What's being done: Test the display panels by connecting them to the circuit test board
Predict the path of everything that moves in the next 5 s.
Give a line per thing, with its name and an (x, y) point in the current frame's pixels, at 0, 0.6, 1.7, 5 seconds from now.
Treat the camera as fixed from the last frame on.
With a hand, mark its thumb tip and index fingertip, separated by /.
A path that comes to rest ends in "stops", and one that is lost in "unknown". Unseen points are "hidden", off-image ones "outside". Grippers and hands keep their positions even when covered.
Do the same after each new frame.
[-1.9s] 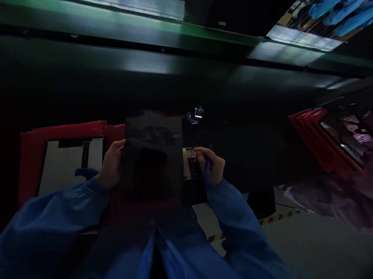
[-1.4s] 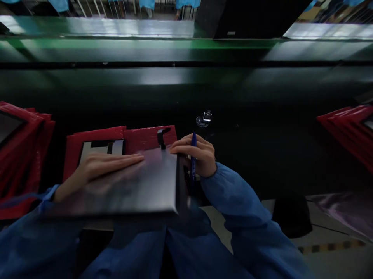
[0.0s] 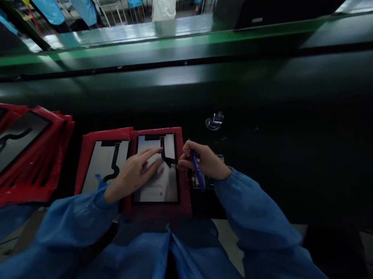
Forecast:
display panel with black flex cable: (156, 168) (156, 168) (156, 168) (100, 172)
red bubble-wrap sleeves: (159, 174) (159, 174) (159, 174) (100, 180)
blue pen: (198, 170) (191, 176) (186, 177) (128, 132)
left hand: (157, 163)/(162, 153) (171, 169)/(166, 169) (172, 170)/(166, 171) (64, 213)/(79, 206)
right hand: (177, 163)/(190, 156) (168, 169)/(182, 163) (166, 171)/(179, 163) (116, 131)/(115, 125)

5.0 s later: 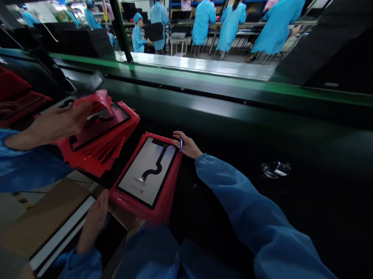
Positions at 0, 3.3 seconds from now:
display panel with black flex cable: (148, 170) (134, 164)
red bubble-wrap sleeves: (147, 178) (136, 171)
blue pen: (181, 144) (218, 214)
right hand: (173, 141)/(172, 134) (195, 191)/(179, 194)

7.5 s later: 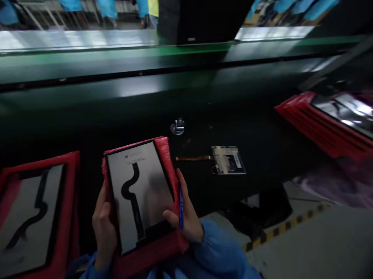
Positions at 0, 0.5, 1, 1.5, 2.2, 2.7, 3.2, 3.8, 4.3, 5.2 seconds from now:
display panel with black flex cable: (142, 195) (136, 188) (129, 169) stops
stack of red bubble-wrap sleeves: (146, 203) (140, 196) (134, 180) stops
circuit test board with orange ribbon cable: (228, 160) (228, 160) (228, 160) (228, 160) (228, 160) (228, 160) (226, 161) (209, 168) (178, 179) (178, 173)
blue pen: (181, 208) (174, 215) (204, 187) (157, 185) (158, 189) (206, 162) (226, 163) (213, 175) (170, 176) (169, 173)
right hand: (165, 211)/(179, 168) (161, 205)/(171, 178) (187, 175)/(187, 163) (115, 186)/(133, 190) (126, 190)/(137, 196) (190, 162)/(194, 154) (204, 159)/(215, 160) (191, 172)/(195, 170) (144, 175)/(147, 172) (144, 169)/(149, 169)

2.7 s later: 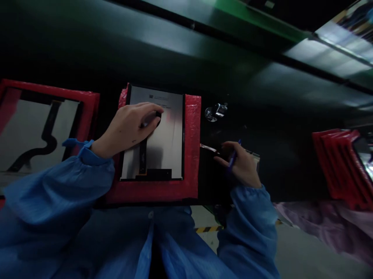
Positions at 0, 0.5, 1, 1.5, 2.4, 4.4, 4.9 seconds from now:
circuit test board with orange ribbon cable: (246, 164) (247, 164) (233, 165) (205, 166) (209, 161) hidden (211, 171)
blue pen: (233, 159) (260, 169) (253, 178) (211, 163) (212, 160) (216, 161) (208, 183)
left hand: (157, 119)/(163, 114) (151, 111)/(153, 99) (159, 113)/(153, 119) (163, 108)/(169, 151) (177, 142)/(174, 146) unknown
right hand: (215, 153)/(220, 146) (235, 156)/(244, 160) (228, 165)/(228, 164) (182, 150)/(181, 148) (186, 145)/(186, 146) (199, 141)/(204, 129) (187, 187)/(187, 179)

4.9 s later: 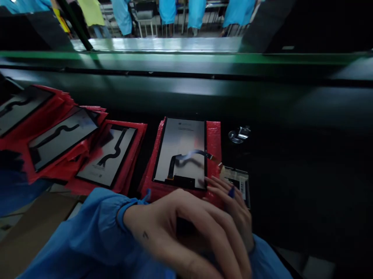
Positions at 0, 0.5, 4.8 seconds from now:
display panel with black flex cable: (182, 153) (182, 153) (185, 143)
blue pen: (231, 193) (232, 217) hidden
left hand: outside (155, 165)/(151, 168) (159, 146)/(155, 142)

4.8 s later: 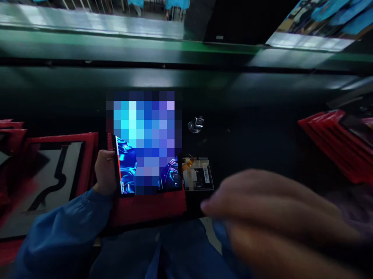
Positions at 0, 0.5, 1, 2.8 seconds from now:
display panel with black flex cable: (147, 147) (149, 152) (151, 151) (161, 155)
blue pen: hidden (159, 139) (193, 117) (205, 115)
left hand: (118, 158)/(110, 156) (120, 153)/(123, 153) (121, 154)/(124, 156) (129, 158)/(129, 159)

